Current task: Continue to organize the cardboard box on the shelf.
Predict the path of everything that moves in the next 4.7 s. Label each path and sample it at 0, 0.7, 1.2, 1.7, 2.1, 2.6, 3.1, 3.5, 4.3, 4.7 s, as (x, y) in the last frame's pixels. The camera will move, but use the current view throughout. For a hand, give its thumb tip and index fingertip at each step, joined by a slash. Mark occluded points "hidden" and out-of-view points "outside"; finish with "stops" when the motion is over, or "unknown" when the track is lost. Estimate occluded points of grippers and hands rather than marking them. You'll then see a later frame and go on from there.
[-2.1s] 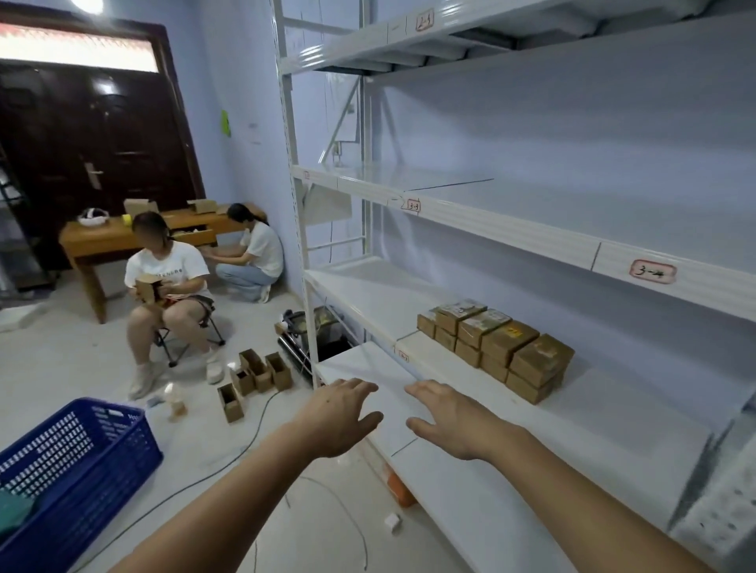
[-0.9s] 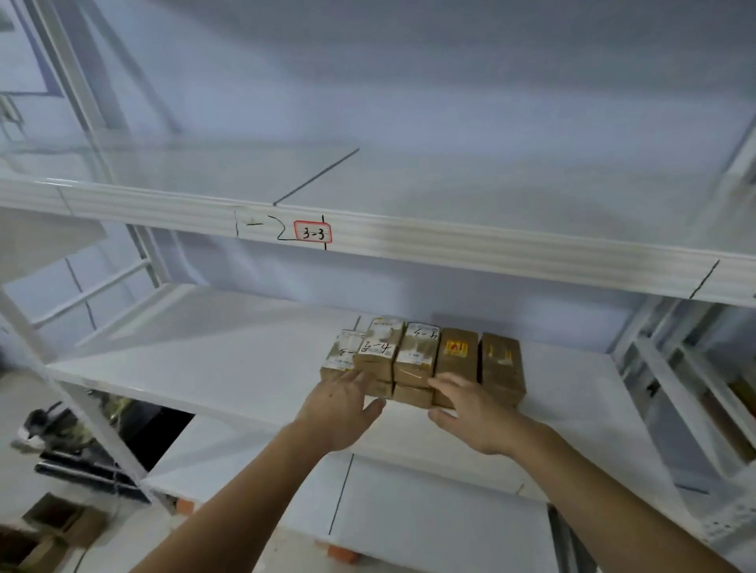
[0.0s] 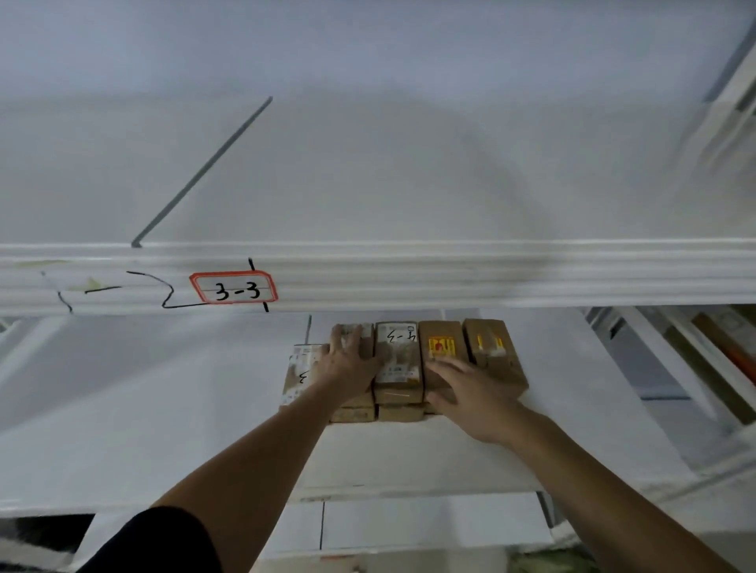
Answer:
small cardboard box with white label marked 4-4: (353, 358) (306, 351) (312, 367) (331, 369) (509, 448) outside outside outside outside outside
small cardboard box with white label: (398, 360) (393, 358) (378, 355) (417, 377) (660, 517) outside outside outside outside outside
left hand: (388, 349)/(359, 326) (330, 331)/(313, 312) (330, 358)/(317, 331) (342, 373)/(335, 334) (534, 462)/(521, 399) outside outside outside outside outside
right hand: (428, 391)/(426, 357) (361, 359)/(387, 324) (360, 373)/(371, 326) (390, 392)/(418, 343) (627, 557)/(653, 479) outside outside outside outside outside

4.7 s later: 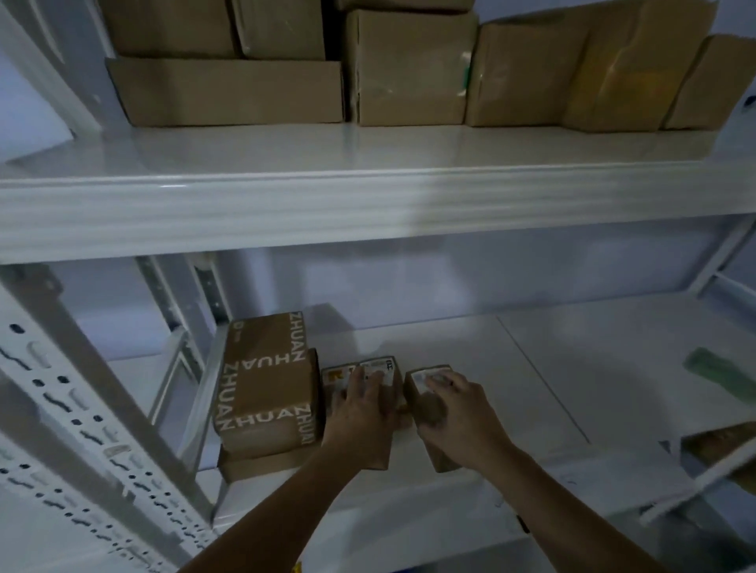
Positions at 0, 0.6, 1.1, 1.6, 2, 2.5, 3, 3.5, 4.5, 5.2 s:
small cardboard box with white label marked 4-4: (376, 413) (340, 382) (339, 382) (343, 388) stops
small cardboard box with white label: (435, 411) (426, 376) (416, 383) (385, 371) (381, 377) stops
left hand: (393, 407)/(377, 369) (367, 368)/(345, 352) (369, 362)/(346, 351) (352, 353)/(337, 336) (336, 369)/(327, 348) (307, 435)/(301, 405) outside unknown
right hand: (415, 425)/(424, 381) (418, 389)/(412, 351) (403, 395)/(400, 357) (360, 371)/(376, 351) (371, 369)/(376, 353) (374, 422)/(362, 375) outside unknown

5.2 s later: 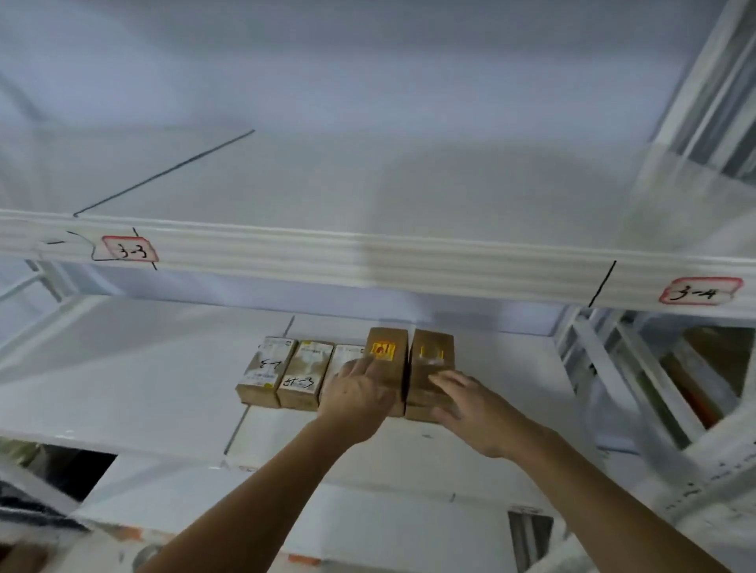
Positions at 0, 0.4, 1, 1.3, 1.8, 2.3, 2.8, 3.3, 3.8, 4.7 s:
brown box with yellow and red sticker: (385, 358) (386, 356) (372, 347) (350, 359) (368, 403) (495, 535) outside outside outside outside
brown box with taped-over yellow sticker: (431, 364) (431, 364) (429, 363) (429, 366) (442, 402) outside outside outside outside outside
left hand: (392, 387)/(383, 362) (408, 362)/(397, 335) (394, 353)/(383, 323) (372, 365)/(361, 335) (387, 417)/(383, 378) (528, 558)/(515, 486) outside outside outside outside
right hand: (434, 406)/(431, 371) (432, 394)/(433, 367) (416, 358)/(433, 332) (398, 369)/(422, 337) (417, 412)/(435, 367) outside/(606, 524) outside outside outside outside

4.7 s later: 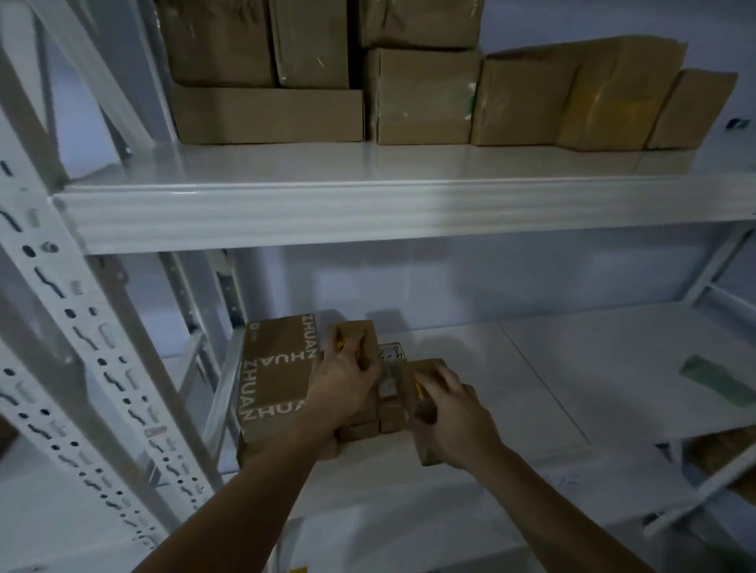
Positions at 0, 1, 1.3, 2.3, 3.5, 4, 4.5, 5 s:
brown box with taped-over yellow sticker: (425, 405) (391, 356) (392, 357) (391, 364) stops
left hand: (380, 362)/(361, 331) (362, 352)/(356, 341) (361, 353)/(357, 339) (290, 557)/(258, 500) outside outside outside outside
right hand: (406, 417)/(413, 371) (372, 352)/(375, 331) (376, 349)/(384, 327) (333, 525)/(301, 468) outside outside outside outside

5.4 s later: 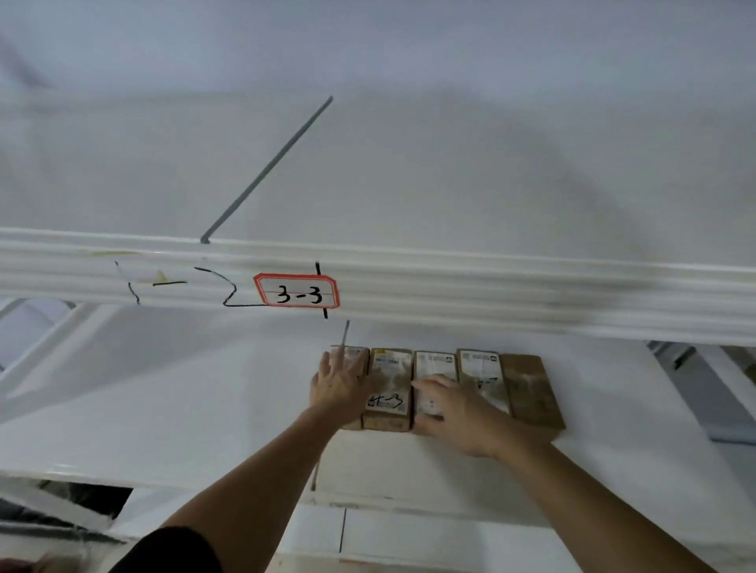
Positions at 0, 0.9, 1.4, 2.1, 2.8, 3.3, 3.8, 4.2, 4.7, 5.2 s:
small cardboard box with white handwritten label: (346, 380) (298, 385) (273, 404) (582, 541) outside outside outside outside outside outside
small cardboard box with yellow-cornered white label: (389, 388) (382, 387) (365, 394) outside outside outside outside outside outside outside
left hand: (380, 375)/(367, 348) (312, 394)/(312, 352) (287, 401)/(289, 372) (629, 554)/(613, 481) outside outside outside outside outside outside
right hand: (414, 414)/(412, 376) (350, 383)/(378, 355) (347, 403)/(360, 368) outside unknown

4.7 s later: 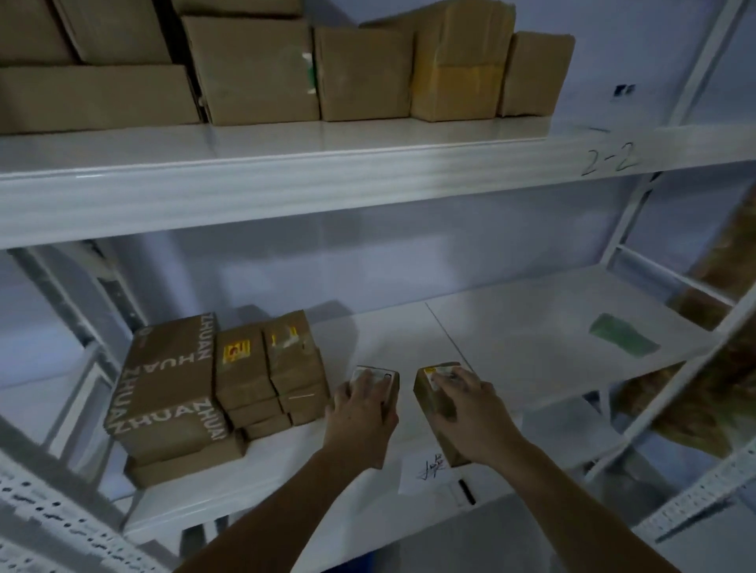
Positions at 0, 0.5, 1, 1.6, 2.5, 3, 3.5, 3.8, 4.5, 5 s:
small cardboard box with white handwritten label: (372, 410) (365, 385) (347, 371) (347, 359) (352, 378) (352, 378) hidden hidden hidden hidden
small cardboard box with yellow-cornered white label: (444, 408) (426, 369) (418, 372) (381, 356) (386, 361) (386, 361) hidden hidden hidden hidden
left hand: (394, 403)/(389, 380) (385, 370)/(370, 356) (365, 366)/(349, 348) (378, 360)/(364, 356) (350, 458)/(321, 432) outside unknown
right hand: (431, 411)/(432, 375) (421, 375)/(409, 352) (409, 379)/(402, 354) (375, 371)/(374, 351) (396, 420)/(368, 388) outside unknown

